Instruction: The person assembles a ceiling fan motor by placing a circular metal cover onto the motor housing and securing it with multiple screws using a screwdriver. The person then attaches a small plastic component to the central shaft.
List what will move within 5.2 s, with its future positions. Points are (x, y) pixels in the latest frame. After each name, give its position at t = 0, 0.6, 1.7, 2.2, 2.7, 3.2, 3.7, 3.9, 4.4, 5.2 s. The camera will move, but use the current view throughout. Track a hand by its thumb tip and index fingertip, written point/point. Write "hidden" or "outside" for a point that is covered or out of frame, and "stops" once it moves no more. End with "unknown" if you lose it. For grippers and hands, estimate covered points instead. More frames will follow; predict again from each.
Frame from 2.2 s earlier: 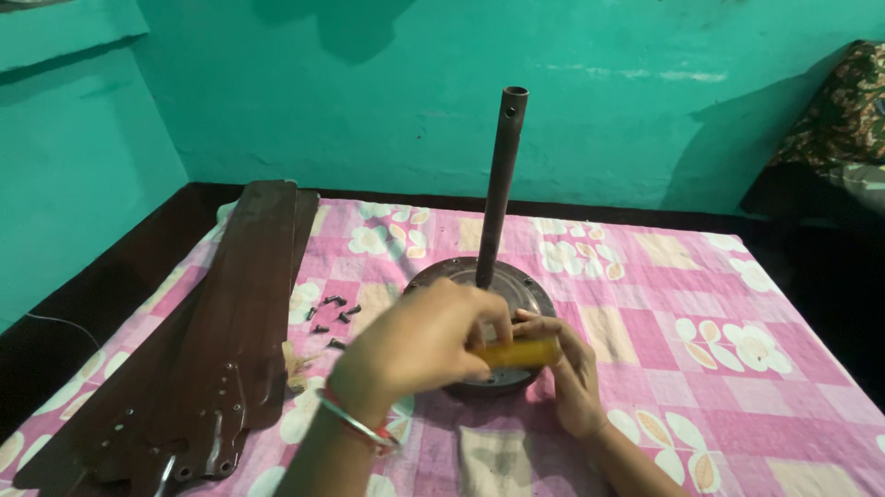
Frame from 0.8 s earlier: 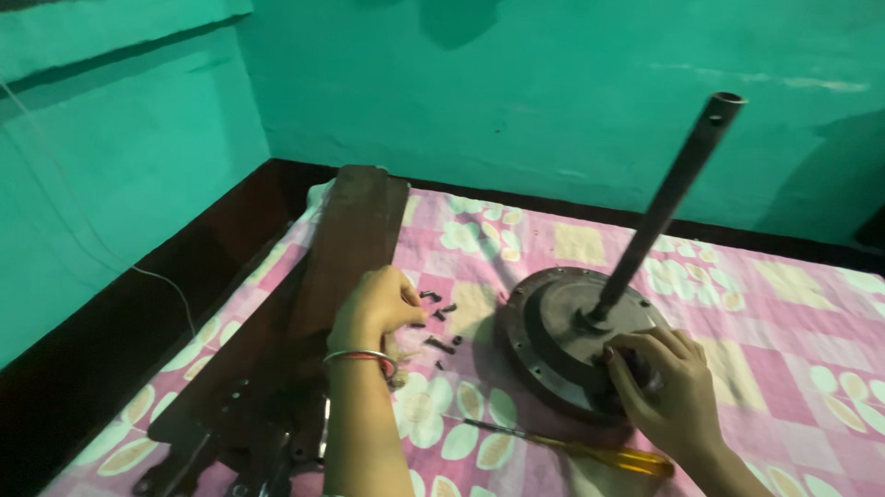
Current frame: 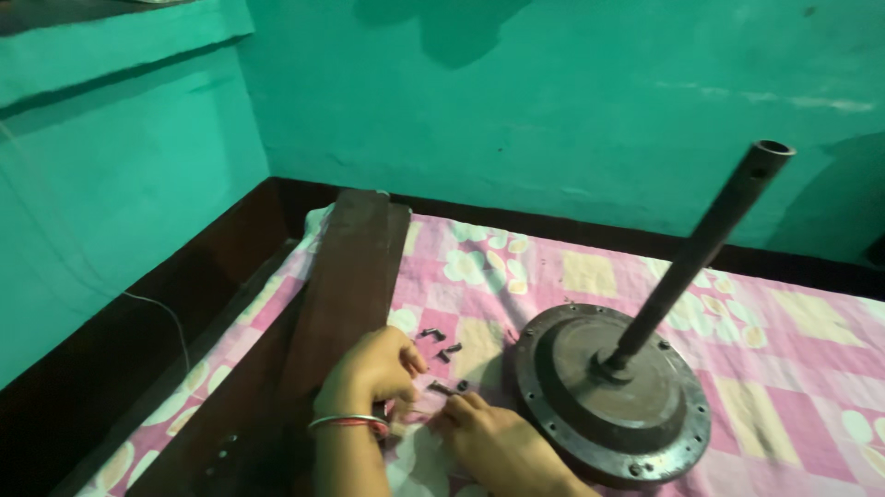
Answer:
small beige plastic component: (401, 411) (557, 365) (604, 314) (598, 328) (593, 360) (585, 345) (578, 346) (583, 347) (648, 380) (660, 381)
round fan motor with upright shaft: (610, 376) (610, 376) (637, 380) (643, 386) (640, 391) (645, 393) (646, 401) (649, 399) (636, 388) (636, 388)
left hand: (408, 398)/(417, 369) (546, 338)/(550, 333) (577, 282)/(585, 302) (564, 302)/(569, 299) (547, 349)/(571, 323) (571, 341)/(568, 310) (584, 357)/(570, 310) (585, 360)/(574, 312) (622, 393)/(619, 346) (663, 417)/(633, 349)
right hand: (461, 446)/(437, 423) (594, 480)/(595, 466) (677, 237)/(664, 231) (721, 238)/(707, 244) (711, 234)/(689, 235) (722, 235)/(700, 235) (742, 238)/(718, 243) (739, 240)/(716, 242) (693, 325)/(681, 322) (686, 371)/(684, 346)

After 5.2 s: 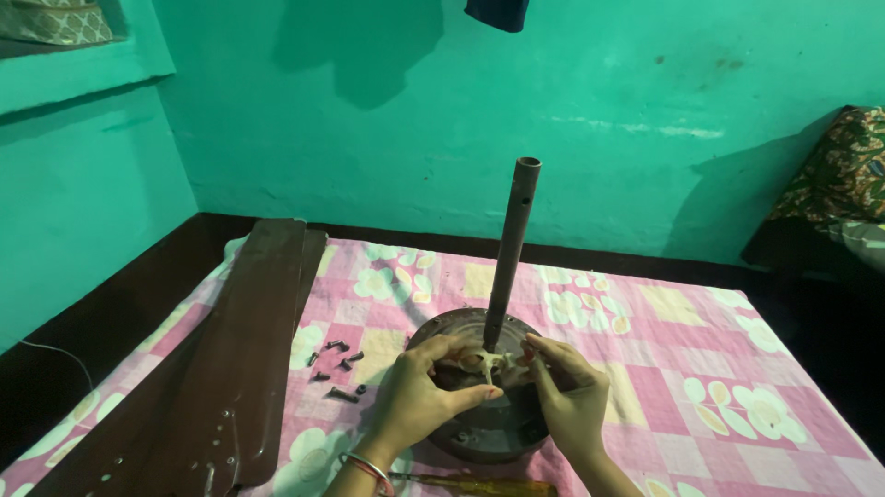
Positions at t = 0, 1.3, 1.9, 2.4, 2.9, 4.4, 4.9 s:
right hand: (531, 359)/(529, 337) (500, 376)/(492, 359) (498, 369)/(502, 342) (499, 366)/(504, 352) (498, 367)/(508, 356) (504, 365)/(504, 344) (502, 366)/(506, 339)

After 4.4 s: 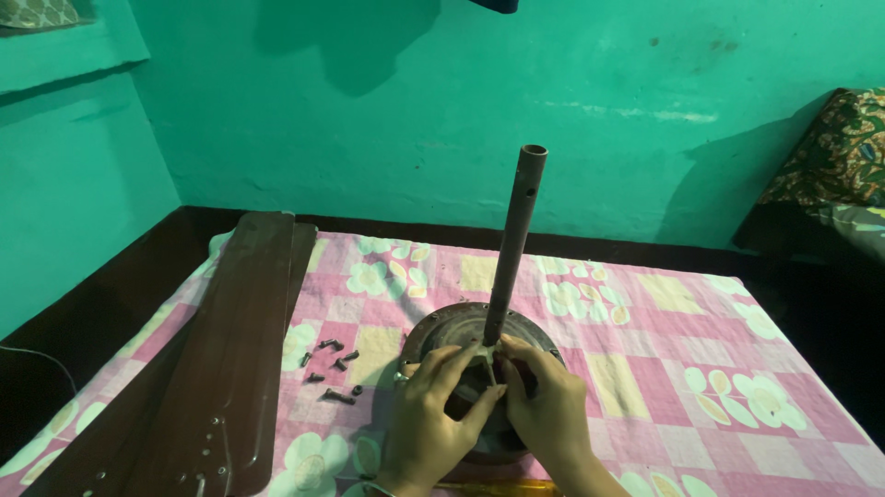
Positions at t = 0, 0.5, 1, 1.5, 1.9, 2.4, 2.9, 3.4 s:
right hand: (507, 363)/(506, 341) (504, 364)/(507, 336) (508, 367)/(509, 336) (506, 370)/(510, 344) (504, 368)/(511, 345) (504, 364)/(508, 343) (507, 373)/(515, 336) outside/(513, 478)

